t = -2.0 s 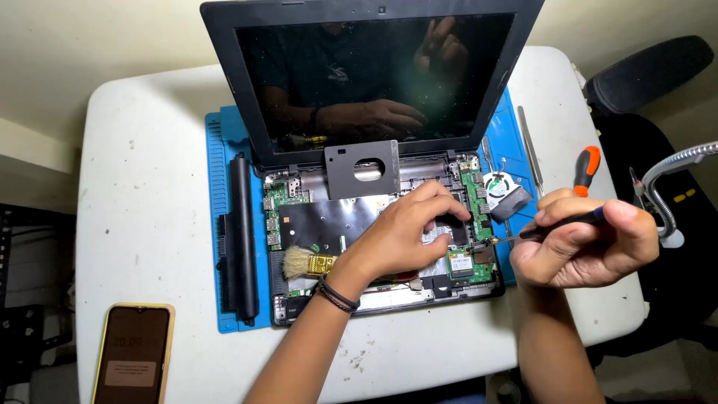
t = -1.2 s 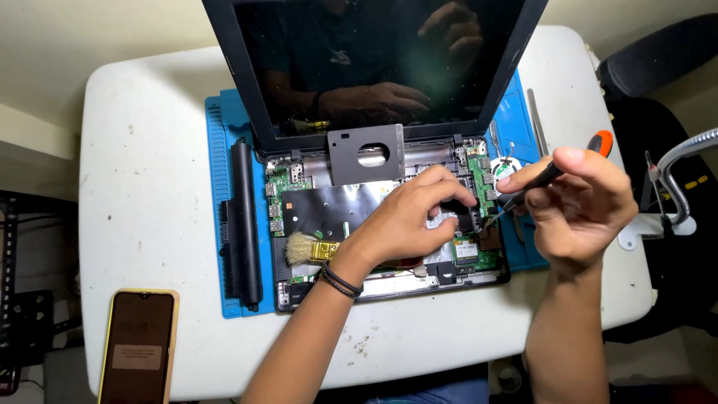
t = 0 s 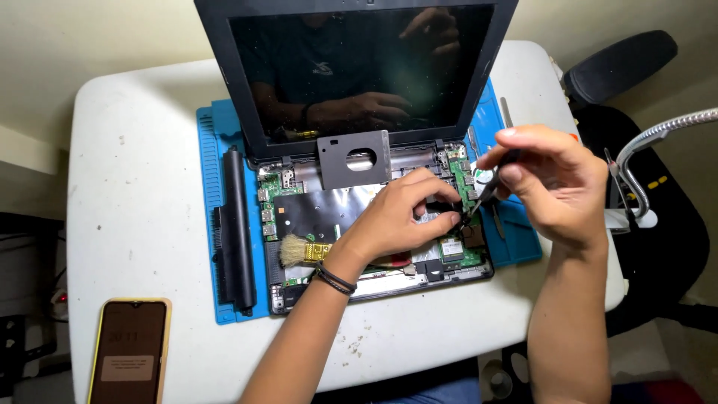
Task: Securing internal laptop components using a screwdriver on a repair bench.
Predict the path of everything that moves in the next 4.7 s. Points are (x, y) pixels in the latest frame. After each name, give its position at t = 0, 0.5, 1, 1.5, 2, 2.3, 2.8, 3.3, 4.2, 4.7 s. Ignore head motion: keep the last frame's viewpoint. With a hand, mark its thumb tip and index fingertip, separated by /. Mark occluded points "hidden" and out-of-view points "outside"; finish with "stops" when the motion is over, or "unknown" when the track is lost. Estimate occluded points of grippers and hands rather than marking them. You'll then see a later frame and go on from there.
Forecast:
black precision screwdriver with blue cap: (492, 185) (496, 189) (497, 189) (510, 192) (510, 195) (508, 195) (506, 191) (501, 181) (512, 144) (510, 143)
left hand: (455, 218)/(459, 204) (454, 218)/(458, 206) (457, 222)/(464, 206) (440, 205)/(456, 201) (440, 204)/(455, 202) (441, 204)/(455, 201) (439, 203)/(454, 199) (440, 201)/(456, 198) (441, 201)/(443, 187) (441, 200)/(439, 190)
right hand: (505, 168)/(502, 139) (496, 184)/(518, 161) (534, 171)/(522, 151) (530, 193)/(554, 161) (553, 197)/(549, 174) (527, 199)/(549, 170) (534, 186)/(544, 159) (521, 161)/(541, 122) (541, 124)/(567, 89) (538, 126)/(567, 89)

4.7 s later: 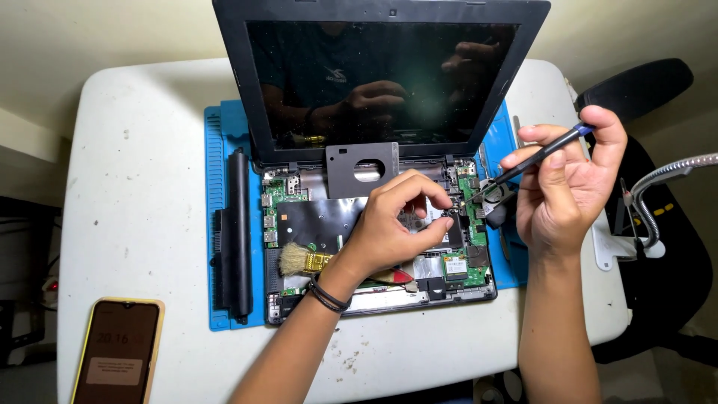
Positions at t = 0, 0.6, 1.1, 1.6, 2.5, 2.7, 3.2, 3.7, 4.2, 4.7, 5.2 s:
black precision screwdriver with blue cap: (522, 166) (521, 167) (514, 166) (504, 168) (560, 176) (580, 189) (576, 189) (577, 195) (576, 197) (576, 202) (569, 210)
left hand: (448, 220)/(446, 210) (439, 210)/(439, 213) (427, 207)/(428, 210) (420, 210)/(418, 210) (425, 188)/(424, 195) (420, 187)/(422, 195) (426, 190)/(427, 201) (436, 199)/(436, 205) (439, 208)/(440, 207) (438, 212)/(439, 210) (441, 214)/(440, 212)
right hand: (552, 151)/(585, 116) (551, 152)/(585, 118) (539, 155)/(569, 126) (530, 157)/(557, 126) (612, 166)/(667, 151) (643, 190)/(703, 178) (641, 184)/(697, 169) (649, 190)/(704, 177) (651, 194)/(704, 178) (652, 195)/(701, 183) (642, 209)/(693, 195)

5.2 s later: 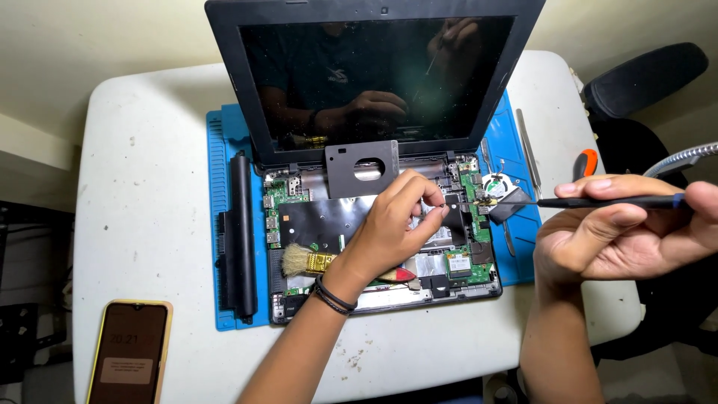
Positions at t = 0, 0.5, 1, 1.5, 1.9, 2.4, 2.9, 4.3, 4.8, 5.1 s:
black precision screwdriver with blue cap: (568, 203) (571, 205) (563, 207) (562, 223) (551, 229) (545, 230) (540, 236) (557, 249) stops
left hand: (440, 211)/(439, 209) (440, 209)/(438, 207) (443, 214)/(439, 212) (449, 222)/(455, 197) (448, 222)/(453, 203) (446, 221)/(451, 206) stops
right hand: (644, 201)/(695, 185) (651, 204)/(709, 191) (627, 199)/(697, 188) (605, 204)/(621, 176) (584, 212)/(592, 189) (579, 218)/(586, 198) (555, 242)/(571, 219) (617, 266)/(638, 241) (631, 236)/(636, 231) (601, 252)/(630, 231)

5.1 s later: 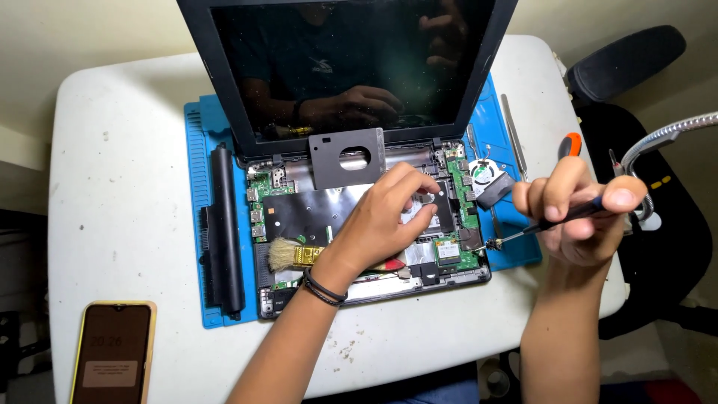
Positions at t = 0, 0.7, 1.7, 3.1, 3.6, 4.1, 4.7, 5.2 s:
black precision screwdriver with blue cap: (542, 226) (539, 220) (536, 220) (527, 208) (525, 180) (517, 167) (517, 167) (511, 168)
left hand: (432, 209)/(435, 197) (432, 209)/(433, 199) (431, 208)/(434, 198) (434, 207)/(436, 199) (447, 231)/(450, 212) (443, 214)/(438, 206) (437, 210)/(437, 202) (425, 205)/(422, 214)
right hand: (587, 231)/(615, 208) (560, 226)/(608, 195) (585, 224)/(594, 193) (536, 210)/(575, 166) (556, 164)/(599, 135) (537, 153)/(588, 110) (537, 149)/(582, 115) (526, 153)/(571, 123)

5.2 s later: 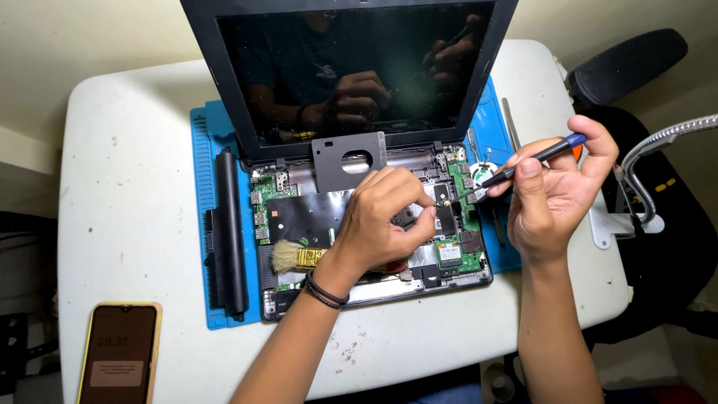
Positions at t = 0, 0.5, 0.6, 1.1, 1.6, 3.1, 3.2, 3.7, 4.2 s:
black precision screwdriver with blue cap: (509, 172) (533, 175) (545, 177) (563, 183) (562, 189) (498, 191) (484, 177) (524, 183) (548, 189)
left hand: (424, 208)/(421, 217) (421, 194)/(421, 201) (423, 190)/(422, 197) (420, 185)/(422, 196) (421, 192)/(424, 200) (445, 210)/(453, 217) (440, 199)/(452, 200) (426, 213)/(433, 206) (420, 257)/(438, 278)
right hand: (524, 157)/(568, 127) (567, 157)/(619, 136) (586, 164)/(647, 139) (606, 174)/(682, 162) (604, 181)/(674, 163) (526, 192)/(564, 138) (525, 186)/(494, 162) (565, 171)/(554, 166) (594, 168)/(570, 167)

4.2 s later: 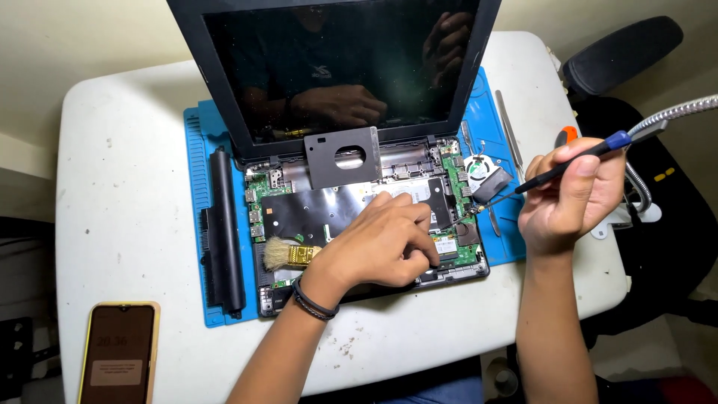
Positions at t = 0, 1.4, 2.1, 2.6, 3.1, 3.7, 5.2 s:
black precision screwdriver with blue cap: (541, 180) (515, 206) (503, 218) (498, 228) (505, 222) (503, 232) (495, 218)
left hand: (415, 252)/(434, 272) (425, 260)/(443, 278) (425, 261)/(442, 280) (428, 262)/(442, 280) (420, 261)/(443, 280) (413, 259)/(442, 280) (410, 257)/(443, 280)
right hand: (585, 157)/(562, 157) (549, 190)/(526, 187) (531, 207)/(509, 202) (524, 224)/(495, 228) (509, 232)/(545, 194) (560, 226)/(535, 218) (529, 222)/(533, 189)

